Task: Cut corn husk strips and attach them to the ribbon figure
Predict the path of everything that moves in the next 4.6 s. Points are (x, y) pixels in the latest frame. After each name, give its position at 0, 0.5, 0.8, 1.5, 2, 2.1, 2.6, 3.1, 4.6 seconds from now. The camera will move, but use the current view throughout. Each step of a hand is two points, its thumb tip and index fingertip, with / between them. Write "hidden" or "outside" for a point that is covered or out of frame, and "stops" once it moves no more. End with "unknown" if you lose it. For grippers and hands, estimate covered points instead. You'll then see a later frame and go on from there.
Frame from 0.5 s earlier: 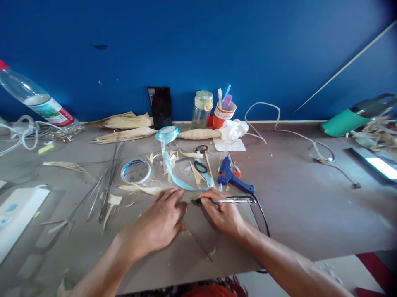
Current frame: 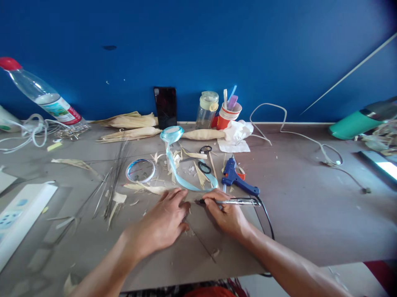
black and clear pen: (228, 202) (230, 197) (229, 199) (229, 199) (228, 200) (227, 200) (229, 201) (234, 200) (238, 199)
right hand: (207, 200)/(202, 202) (210, 196)/(205, 200) (209, 199)/(203, 201) (208, 199)/(202, 200) (207, 200)/(202, 202) (207, 200)/(202, 202) (209, 199)/(205, 203) (214, 198)/(209, 202) (219, 198)/(214, 201)

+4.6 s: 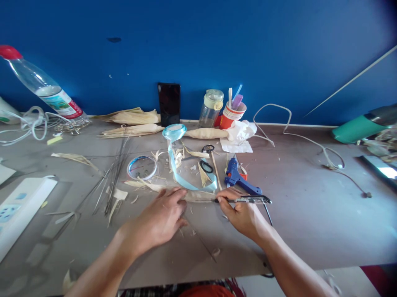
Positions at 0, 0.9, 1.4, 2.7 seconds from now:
black and clear pen: (241, 200) (241, 198) (242, 199) (226, 218)
long pale corn husk strip: (159, 187) (185, 195) (186, 194) (167, 183)
left hand: (186, 219)/(188, 211) (191, 233)/(198, 201) (185, 223)/(187, 206) (184, 214)/(183, 207)
right hand: (222, 197)/(216, 201) (222, 196)/(217, 201) (222, 197)/(217, 201) (204, 213)/(194, 204)

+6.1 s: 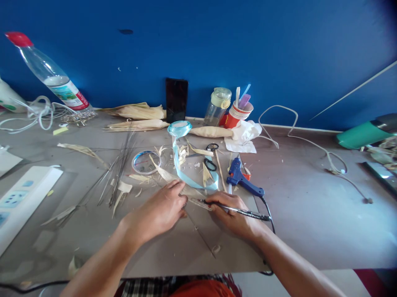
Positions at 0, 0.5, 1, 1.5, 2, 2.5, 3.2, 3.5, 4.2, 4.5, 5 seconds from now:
black and clear pen: (236, 210) (240, 208) (243, 207) (246, 207) (248, 207) (241, 207) (231, 204) (230, 203) (238, 204) (245, 204) (249, 203)
right hand: (213, 205)/(205, 204) (217, 206)/(209, 206) (221, 206)/(213, 208) (224, 207)/(216, 209) (227, 207)/(219, 210) (219, 203)/(211, 199) (212, 201)/(204, 198) (211, 201)/(203, 198) (217, 202)/(210, 201) (222, 203)/(214, 203) (226, 204)/(219, 205)

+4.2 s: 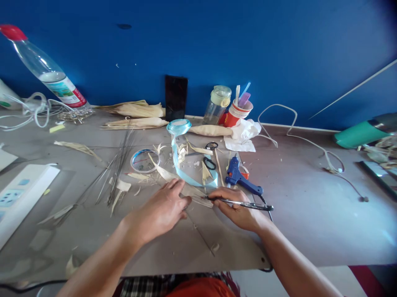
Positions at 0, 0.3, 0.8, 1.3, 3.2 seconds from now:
black and clear pen: (238, 203) (244, 203) (248, 202) (253, 198) (234, 200)
right hand: (216, 201)/(209, 199) (221, 202)/(213, 201) (226, 202)/(218, 203) (226, 198)/(219, 197) (214, 198)/(205, 196)

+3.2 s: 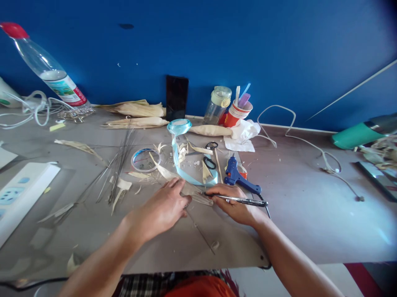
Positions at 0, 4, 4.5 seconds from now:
black and clear pen: (234, 199) (249, 202) (256, 198)
right hand: (214, 197)/(205, 195) (226, 202)/(219, 204) (232, 197)/(222, 191)

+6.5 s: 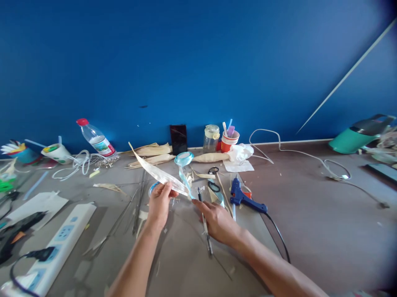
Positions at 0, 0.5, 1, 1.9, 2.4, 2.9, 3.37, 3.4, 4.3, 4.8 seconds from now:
black and clear pen: (205, 223) (193, 224) stops
black-handled scissors: (212, 178) (212, 178) (212, 178) (212, 178) (226, 172) (207, 199) (205, 207) (204, 208) (198, 209) (198, 210)
right hand: (203, 217)/(192, 203) (216, 193)/(210, 184) (232, 180)/(227, 178) (215, 183)/(206, 175) (223, 173)/(216, 169) (203, 197)/(202, 187) (202, 210)/(197, 201) (201, 212)/(196, 203) (197, 217)/(193, 210) (197, 218)/(192, 210)

